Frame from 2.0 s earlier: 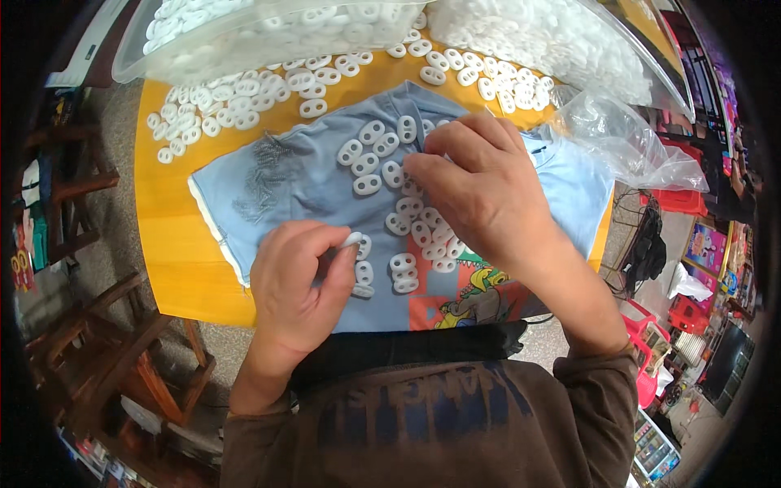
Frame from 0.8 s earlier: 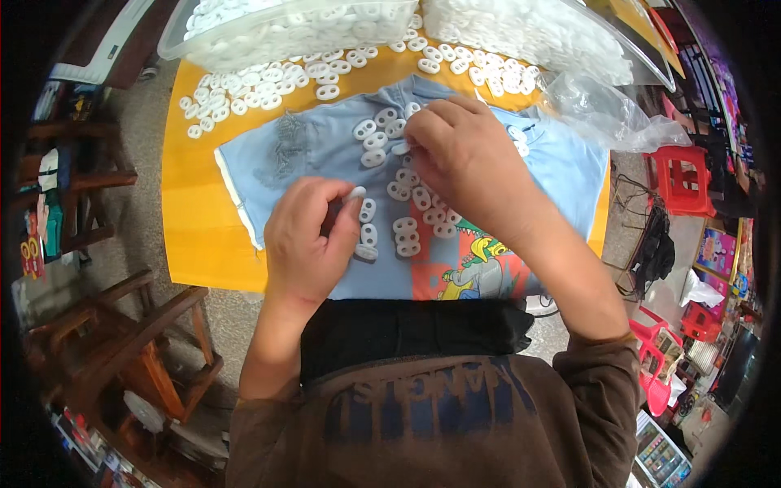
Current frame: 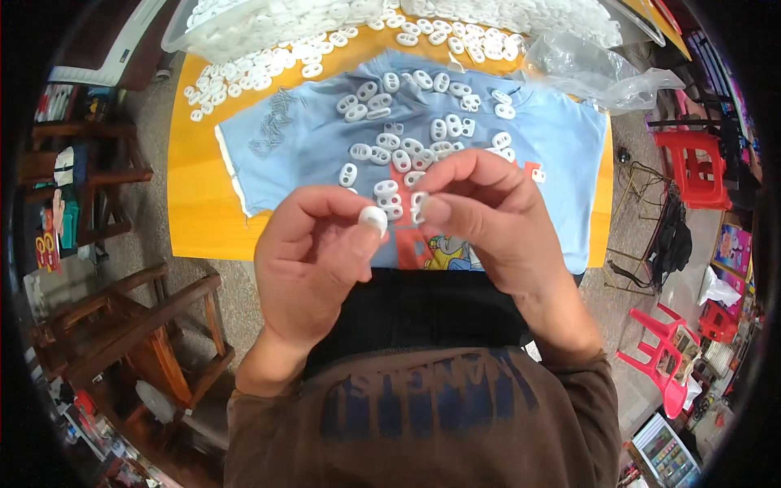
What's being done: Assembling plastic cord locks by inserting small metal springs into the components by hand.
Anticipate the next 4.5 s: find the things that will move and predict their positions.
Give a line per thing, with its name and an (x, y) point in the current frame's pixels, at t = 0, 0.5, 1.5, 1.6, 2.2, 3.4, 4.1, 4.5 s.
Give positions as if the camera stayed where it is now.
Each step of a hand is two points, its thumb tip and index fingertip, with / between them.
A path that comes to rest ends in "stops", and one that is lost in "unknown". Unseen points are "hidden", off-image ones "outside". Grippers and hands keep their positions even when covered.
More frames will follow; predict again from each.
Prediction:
white oval cord lock housing: (373, 220) (390, 227) (320, 184) stops
white cord lock plunger: (419, 207) (415, 221) (414, 217) (414, 216) (392, 207) (386, 221) (391, 219) (386, 233)
left hand: (371, 223)/(362, 204) (382, 234)/(387, 205) (270, 171)/(266, 156) (271, 171)/(268, 155) (290, 190)/(285, 182) (363, 234)/(365, 223) (369, 239)/(373, 224) (370, 246)/(368, 235)
right hand: (433, 203)/(426, 184) (429, 222)/(423, 203) (420, 220)/(418, 200) (420, 219)/(418, 200) (405, 210)/(401, 188) (413, 228)/(398, 216) (413, 236)/(409, 214) (406, 249)/(402, 229)

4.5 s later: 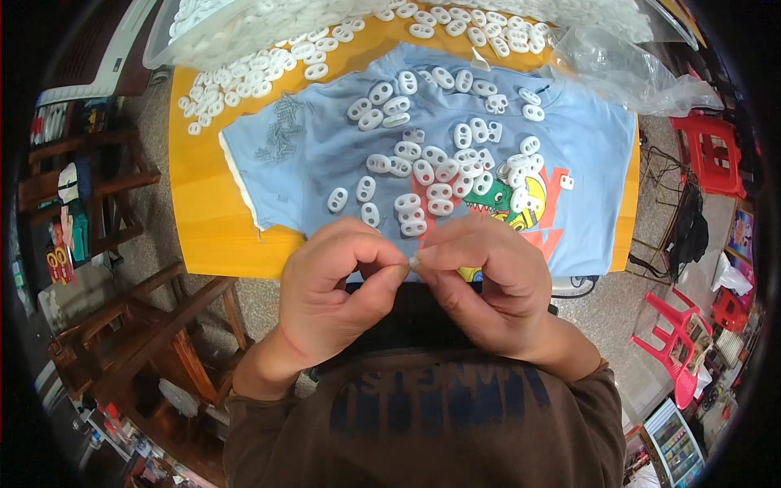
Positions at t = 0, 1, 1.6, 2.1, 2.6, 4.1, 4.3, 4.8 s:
white cord lock plunger: (414, 261) (440, 247) (468, 231) (465, 219) (460, 225) (451, 228) (445, 232) (458, 236)
small metal spring: (409, 265) (433, 251) (442, 237) (451, 223) (446, 228) hidden hidden hidden
white oval cord lock housing: (378, 163) (378, 163) (384, 160) (407, 211) (425, 224) (438, 229) (435, 231) (442, 233)
left hand: (396, 269)/(393, 260) (419, 264)/(422, 244) (371, 176)/(379, 148) (401, 216)/(402, 187) (417, 230)/(416, 201) (429, 241)/(433, 216) (431, 244)/(432, 218) (419, 241)/(430, 218)
right hand: (434, 274)/(431, 261) (455, 259)/(459, 247) (479, 243)/(483, 223) (478, 232)/(483, 210) (471, 237)/(477, 217) (470, 244)/(468, 229) (465, 244)/(458, 231) (467, 251)/(442, 202)

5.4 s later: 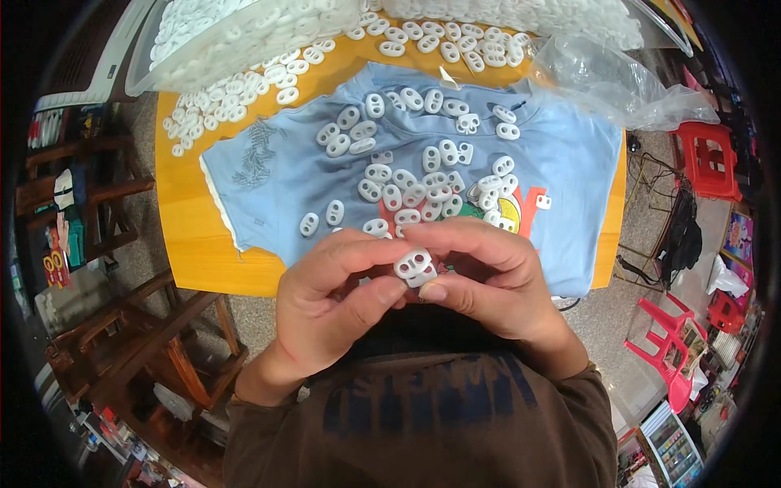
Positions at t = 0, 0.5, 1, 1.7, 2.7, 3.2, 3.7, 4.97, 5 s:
white cord lock plunger: (421, 277) (428, 280) (427, 286) (419, 298) (406, 280) (398, 270) stops
white oval cord lock housing: (412, 264) (416, 270) (414, 278) (411, 291) (407, 264) (406, 261) (411, 238) (412, 245) (411, 246)
left hand: (395, 291)/(402, 251) (411, 299)/(409, 252) (415, 303)/(407, 259) (411, 313)/(408, 263) (402, 286)/(388, 248) (397, 281)/(386, 273) (385, 274)/(375, 278) (378, 274)/(379, 272) (379, 274)/(379, 272)
right hand: (430, 293)/(410, 233) (435, 302)/(415, 248) (436, 306)/(413, 262) (429, 315)/(412, 277) (428, 285)/(414, 253) (423, 275)/(420, 251) (429, 247)/(427, 227) (425, 255)/(427, 233) (423, 257)/(427, 235)

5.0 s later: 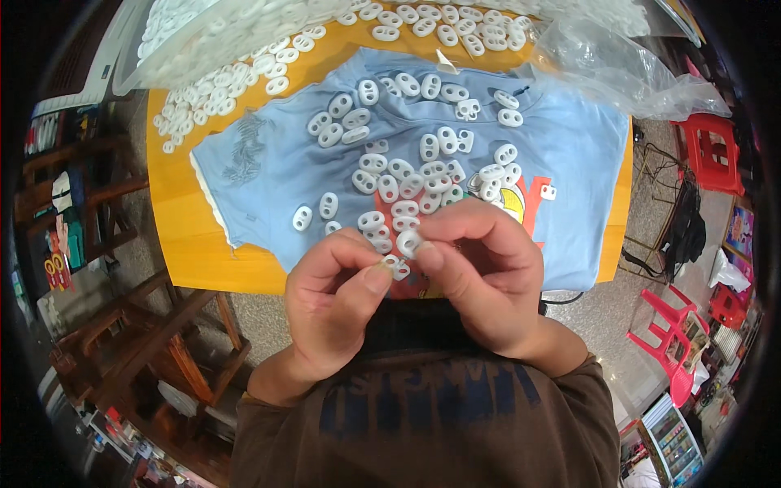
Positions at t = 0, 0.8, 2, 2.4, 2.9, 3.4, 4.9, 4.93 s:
white cord lock plunger: (395, 267) (401, 259) (414, 287) (419, 291) (429, 302) (439, 304) (429, 307) (429, 307)
white oval cord lock housing: (410, 243) (409, 243) (418, 270) (423, 274) (432, 288) (441, 287) (434, 297) (433, 298)
left hand: (376, 272)/(377, 269) (396, 269)/(383, 244) (404, 296)/(408, 233) (408, 306)/(410, 236) (422, 314)/(418, 257) (427, 312)/(420, 259) (429, 324)/(413, 282) (428, 324)/(412, 283)
right hand: (423, 254)/(427, 231) (424, 262)/(426, 239) (435, 285)/(420, 259) (434, 309)/(426, 262) (450, 311)/(434, 282) (449, 323)/(433, 269) (451, 322)/(433, 284) (451, 321)/(433, 283)

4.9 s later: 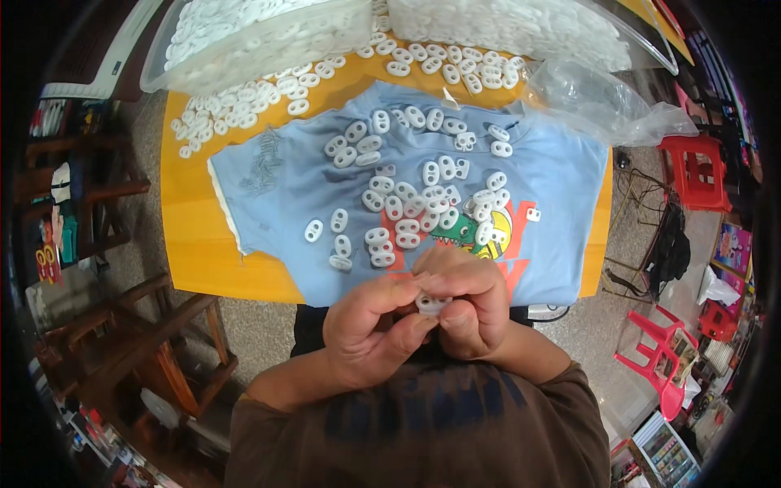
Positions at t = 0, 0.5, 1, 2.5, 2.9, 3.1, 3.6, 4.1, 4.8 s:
white cord lock plunger: (428, 310) (323, 332) hidden hidden hidden hidden hidden hidden hidden
white oval cord lock housing: (432, 301) (325, 330) hidden hidden hidden hidden hidden hidden hidden
white cord lock plunger: (465, 142) (465, 142) (465, 142) (465, 142) (465, 142) (465, 142) (465, 142) (467, 147) (427, 264)
left hand: (426, 327)/(412, 289) (328, 335)/(307, 325) (190, 315)/(180, 310) (368, 192)/(371, 176) (397, 134)/(403, 118) (432, 131)/(440, 118) (446, 150)/(456, 136) (447, 149)/(454, 141) (412, 286)/(418, 257)
right hand: (448, 320)/(433, 286) (457, 304)/(455, 275) (509, 227)/(504, 218) (503, 224)/(509, 211) (501, 226)/(507, 213) (501, 227)/(507, 213) (504, 228)/(509, 213) (504, 228)/(511, 214) (440, 268)/(435, 246)

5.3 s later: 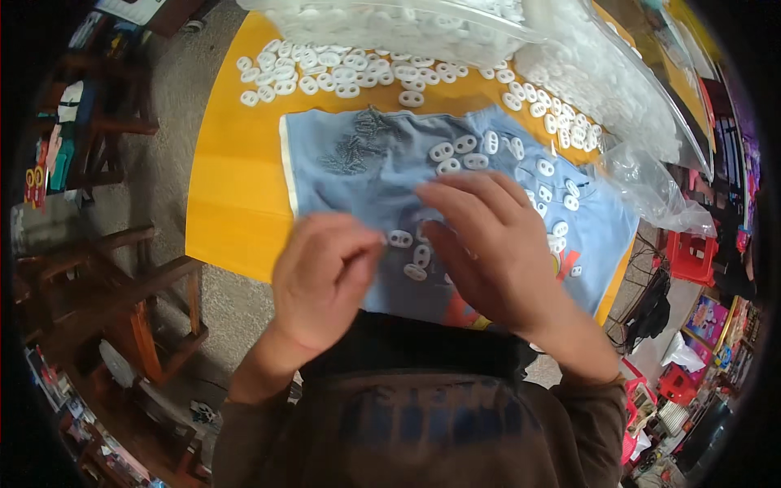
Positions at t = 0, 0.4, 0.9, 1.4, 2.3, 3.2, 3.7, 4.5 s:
white cord lock plunger: (382, 242) (324, 191) (324, 191) (324, 190) (401, 263) (491, 296) (486, 290) (480, 290)
small metal spring: hidden hidden hidden hidden (459, 241) (507, 294) (495, 291) (488, 292)
left hand: (372, 251)/(373, 235) (317, 203)/(319, 187) (318, 203)/(317, 184) (318, 204)/(317, 184) (388, 272)/(381, 246) (479, 303)/(484, 286) (471, 301)/(480, 286) (469, 299)/(473, 283)
right hand: (438, 235)/(429, 197) (426, 189)/(406, 166) (407, 163)/(404, 151) (425, 155)/(417, 144) (478, 239)/(485, 214) (519, 301)/(528, 291) (506, 304)/(515, 299) (504, 301)/(506, 299)

